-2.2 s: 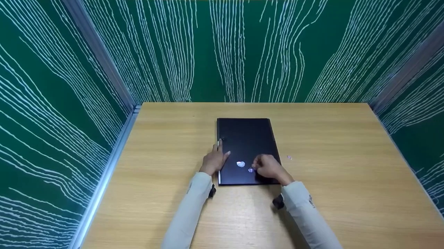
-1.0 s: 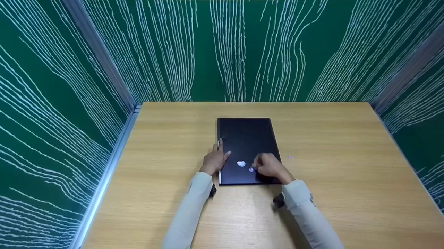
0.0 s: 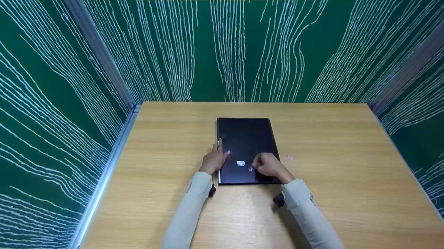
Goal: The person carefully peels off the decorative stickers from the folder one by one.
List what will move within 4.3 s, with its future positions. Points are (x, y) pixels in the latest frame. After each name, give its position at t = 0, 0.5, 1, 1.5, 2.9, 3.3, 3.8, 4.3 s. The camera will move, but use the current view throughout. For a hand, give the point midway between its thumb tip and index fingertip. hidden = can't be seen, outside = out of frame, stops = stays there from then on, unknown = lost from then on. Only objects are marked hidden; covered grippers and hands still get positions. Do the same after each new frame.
small purple and white sticker: (250, 169) (253, 166) (255, 164) (260, 161) (275, 156) (280, 156) (285, 157) (291, 158)
right hand: (266, 164) (267, 162) (269, 160) (274, 156) (290, 154) (294, 155) (300, 156) (305, 158)

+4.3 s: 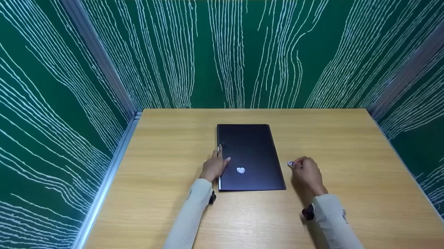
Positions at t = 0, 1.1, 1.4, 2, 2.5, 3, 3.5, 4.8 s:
small purple and white sticker: (291, 164) (299, 166) stops
right hand: (304, 164) (312, 166) stops

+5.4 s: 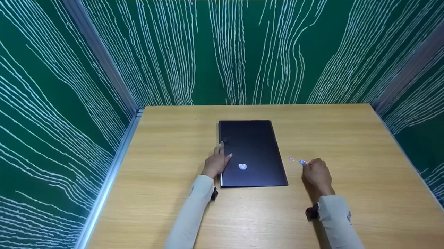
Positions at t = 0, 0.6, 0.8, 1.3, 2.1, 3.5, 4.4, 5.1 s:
right hand: (316, 165) (313, 165) (310, 164) (306, 162) (296, 159) (276, 160) (271, 162) (265, 163)

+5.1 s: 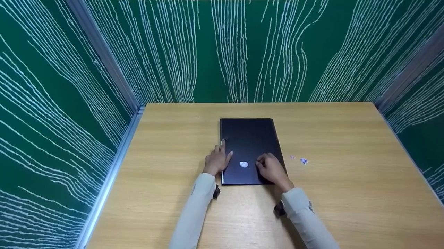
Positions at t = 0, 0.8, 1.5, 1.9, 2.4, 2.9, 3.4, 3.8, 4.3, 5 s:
right hand: (266, 161) (260, 161) (257, 161) (257, 162) (255, 162) stops

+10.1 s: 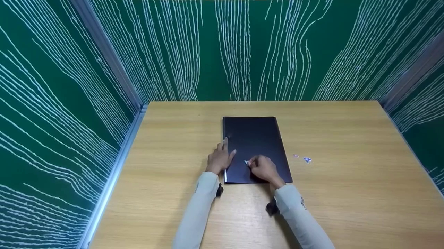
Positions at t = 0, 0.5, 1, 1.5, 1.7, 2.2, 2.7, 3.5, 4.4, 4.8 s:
white heart-shaped sticker: (246, 163) (248, 162) (248, 162) (249, 162) (249, 162) (250, 162) (251, 162) (252, 162) (257, 160) (261, 160)
right hand: (260, 164) (260, 165) (261, 165) (261, 164) (261, 164) (262, 164) (263, 164) (264, 164) (268, 160) (272, 160)

